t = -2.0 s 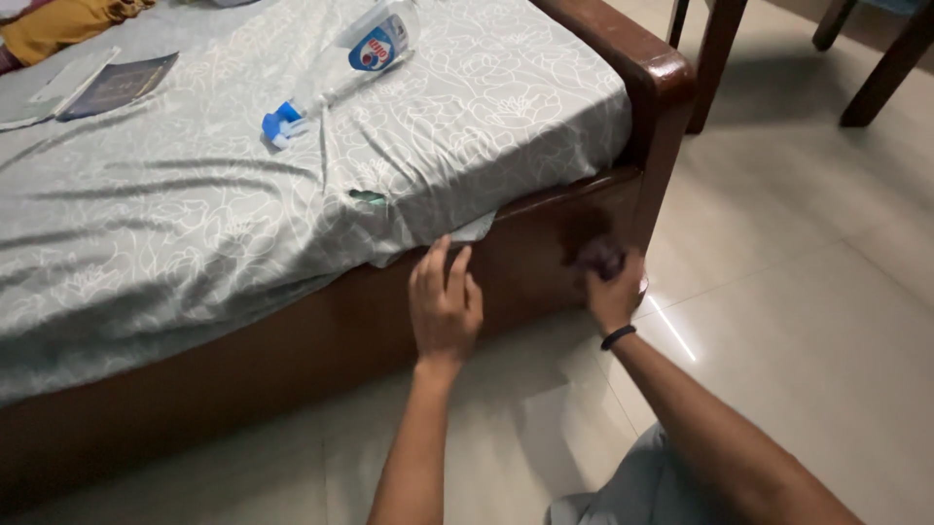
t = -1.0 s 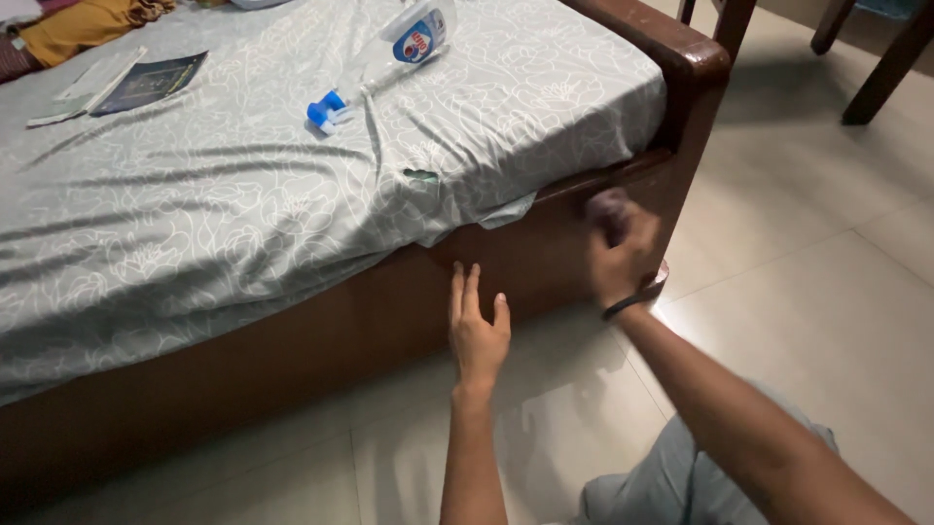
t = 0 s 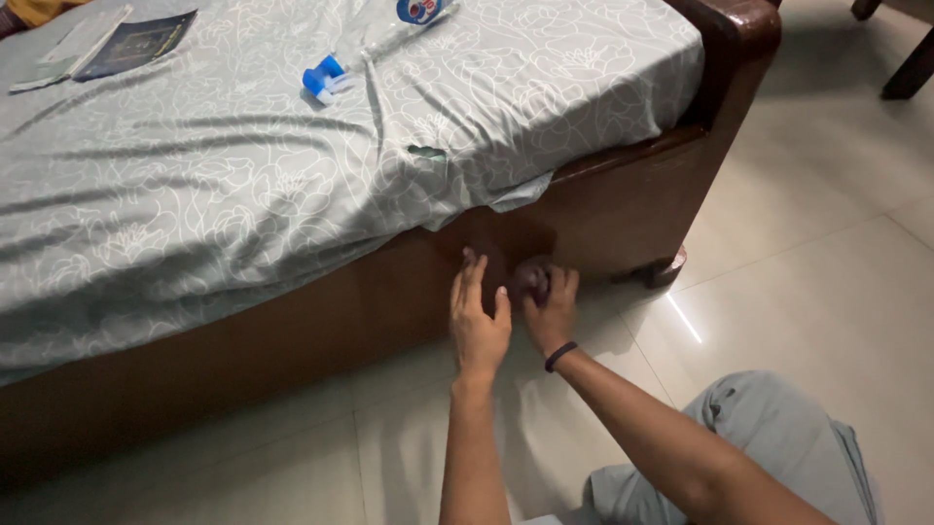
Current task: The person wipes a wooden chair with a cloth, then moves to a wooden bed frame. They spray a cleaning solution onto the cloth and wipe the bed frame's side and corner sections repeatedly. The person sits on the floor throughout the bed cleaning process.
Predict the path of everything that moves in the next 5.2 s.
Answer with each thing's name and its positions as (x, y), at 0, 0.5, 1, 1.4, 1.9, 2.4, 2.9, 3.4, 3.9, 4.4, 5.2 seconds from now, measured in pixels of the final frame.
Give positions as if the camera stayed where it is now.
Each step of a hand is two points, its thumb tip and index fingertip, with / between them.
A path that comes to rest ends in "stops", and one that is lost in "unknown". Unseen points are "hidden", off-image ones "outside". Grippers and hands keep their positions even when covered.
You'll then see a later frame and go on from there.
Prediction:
maroon checked cloth: (534, 280) (617, 285) (499, 311) (545, 301) (520, 336) (394, 389) (340, 457) outside (211, 494) (256, 467) (216, 430)
clear spray bottle with blue nozzle: (393, 26) (393, 26) (393, 26) (393, 26) (393, 26) (393, 26) (393, 26) (393, 26) (393, 26) (282, 98) outside
left hand: (502, 290)/(481, 254) (506, 294)/(493, 264) (510, 301)/(496, 270) (530, 306)/(509, 281) (509, 346)/(493, 323) (372, 380)/(363, 351) (289, 451)/(282, 424) (182, 518)/(200, 481) (163, 503)/(182, 465) (227, 449)/(257, 419) (164, 427)/(195, 393)
right hand: (528, 296)/(548, 268) (607, 295)/(640, 274) (492, 323)/(503, 310) (535, 304)/(542, 285) (514, 326)/(512, 312) (373, 366)/(380, 369) (291, 414)/(320, 406) (165, 500)/(217, 471) (252, 140)/(232, 123) (324, 160)/(298, 111) (208, 246)/(228, 203)

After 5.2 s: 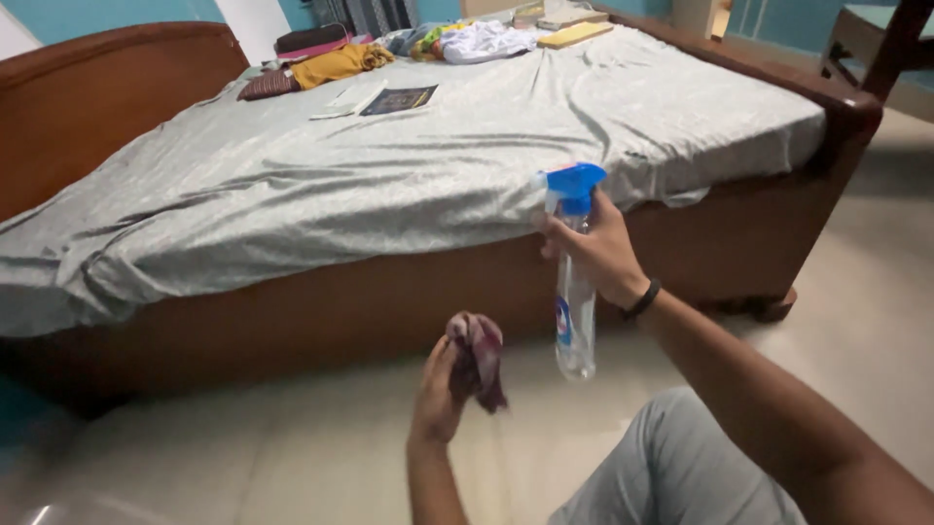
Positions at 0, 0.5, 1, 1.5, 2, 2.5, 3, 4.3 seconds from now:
maroon checked cloth: (477, 357) (501, 345) (531, 403) (535, 414) (522, 422) (466, 409) (487, 442) (512, 441)
clear spray bottle with blue nozzle: (575, 284) (524, 319) (567, 361) (568, 384) (547, 394) (408, 328) (390, 361) (468, 356)
left hand: (450, 343)/(465, 327) (487, 341)/(487, 328) (513, 345)/(532, 357) (539, 367)/(542, 349) (519, 374)/(530, 357) (440, 367)/(458, 361) (461, 389)/(477, 382) (483, 383)/(513, 392)
right hand: (544, 221)/(555, 195) (511, 266)/(520, 266) (549, 351)/(558, 345) (549, 375)/(552, 366) (548, 405)/(537, 382) (412, 332)/(420, 311) (382, 376)/(379, 353) (471, 348)/(488, 345)

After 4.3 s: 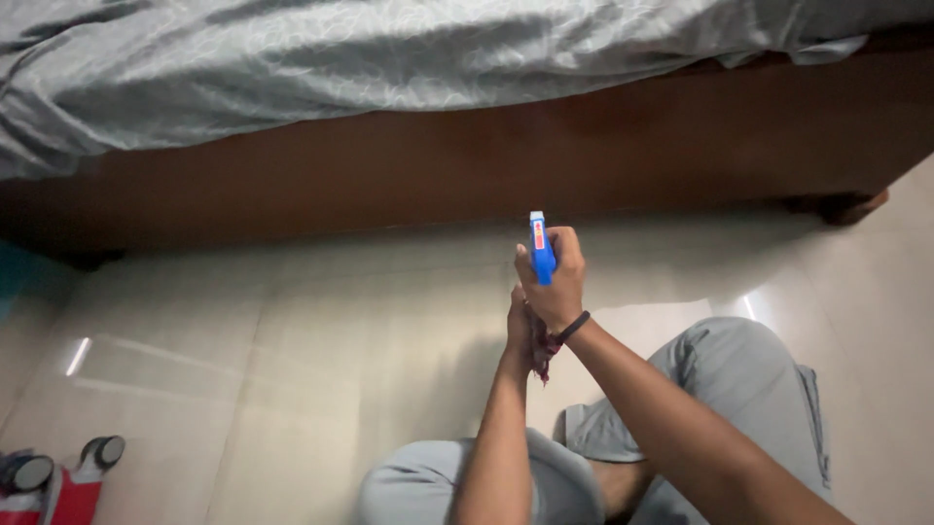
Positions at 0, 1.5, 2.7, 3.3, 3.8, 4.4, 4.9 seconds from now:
maroon checked cloth: (541, 346) (543, 357) (560, 367) (541, 371) (546, 366) (523, 357) (525, 340)
clear spray bottle with blue nozzle: (544, 274) (485, 271) (561, 278) (546, 291) (559, 291) (591, 66) outside
left hand: (519, 281)/(551, 296) (514, 310)/(548, 314) (537, 328)/(564, 342) (524, 313)/(546, 329) (526, 307)/(543, 313) (495, 299)/(514, 292) (496, 286)/(520, 289)
right hand: (522, 247)/(543, 246) (473, 274)/(485, 256) (541, 271)/(552, 274) (516, 274)/(544, 235) (560, 320)/(579, 259) (565, 179)/(632, 119) (571, 6)/outside

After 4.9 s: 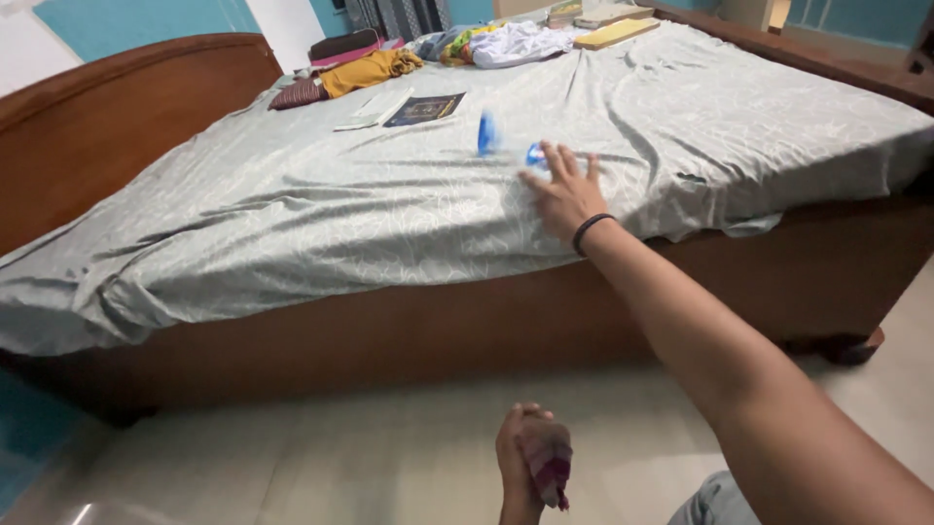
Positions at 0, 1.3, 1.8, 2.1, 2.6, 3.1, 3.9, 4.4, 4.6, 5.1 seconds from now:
maroon checked cloth: (547, 458) (529, 346) (466, 355) (581, 330) (480, 331) (565, 319) (464, 345) (612, 322) (481, 339) (485, 346)
clear spray bottle with blue nozzle: (531, 152) (631, 178) stops
left hand: (515, 407)/(536, 409) (530, 351)/(507, 357) (468, 359)/(445, 356) (602, 332)/(580, 318) (486, 341)/(452, 330) (557, 333)/(565, 321) (475, 349)/(444, 338) (604, 336)/(590, 312) (490, 346)/(468, 328) (705, 323)/(682, 311)
right hand: (543, 198)/(522, 165) (664, 281)/(673, 273) (647, 265)/(664, 274) (653, 272)/(670, 281) (665, 262)/(685, 280) (663, 263)/(683, 278) (649, 270)/(661, 271) (646, 281)/(659, 285) (649, 278)/(666, 292) (648, 273)/(661, 290)

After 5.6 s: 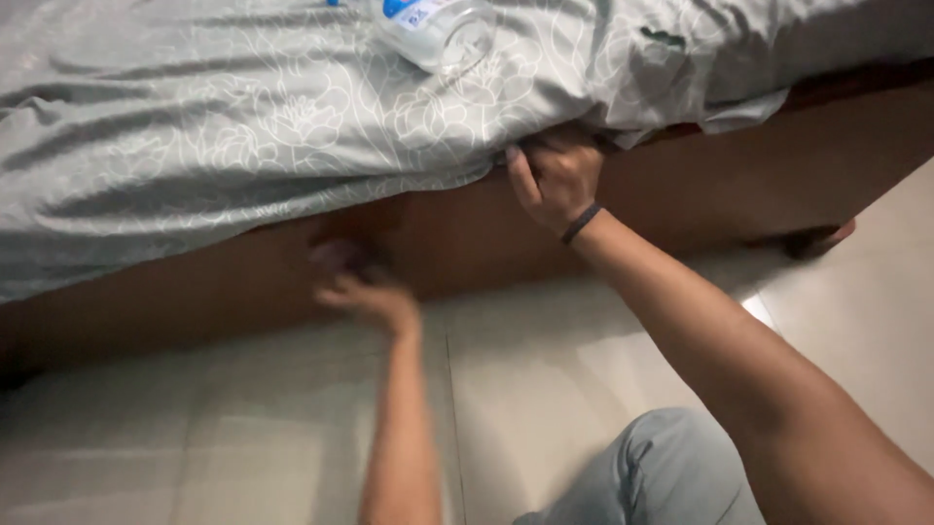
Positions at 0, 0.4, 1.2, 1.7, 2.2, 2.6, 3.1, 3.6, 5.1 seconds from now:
maroon checked cloth: (344, 260) (524, 239) (485, 248) (558, 241) (379, 284) (557, 244) (447, 280) (423, 292) (670, 165)
left hand: (360, 268)/(325, 257) (509, 238)/(504, 220) (487, 251)/(494, 243) (570, 226)/(564, 227) (398, 276)/(376, 269) (559, 241)/(562, 249) (461, 281)/(452, 269) (447, 288)/(435, 275) (656, 201)/(657, 147)
right hand: (510, 152)/(516, 154) (506, 159)/(512, 149) (495, 150)/(516, 145) (497, 137)/(520, 135) (503, 130)/(520, 124) (500, 132)/(522, 128) (498, 138)/(519, 129) (495, 142)/(516, 135) (480, 159)/(507, 153)

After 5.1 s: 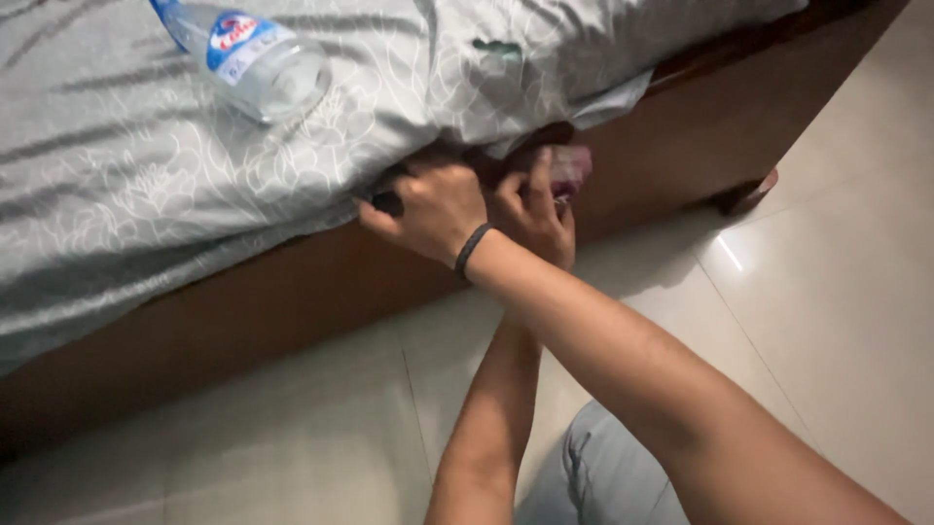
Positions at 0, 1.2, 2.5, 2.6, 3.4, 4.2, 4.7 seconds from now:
maroon checked cloth: (562, 171) (347, 238) (351, 199) (344, 215) (240, 295) (119, 347) (117, 368)
left hand: (559, 207)/(543, 157) (342, 244)/(319, 214) (337, 223)/(322, 191) (337, 236)/(321, 202) (256, 294)/(206, 289) (142, 356)/(79, 342) (134, 379)/(67, 370)
right hand: (358, 201)/(389, 188) (349, 202)/(383, 179) (397, 181)/(407, 166) (400, 179)/(409, 164) (366, 222)/(376, 199) (299, 332)/(280, 311) (161, 290)/(183, 279)

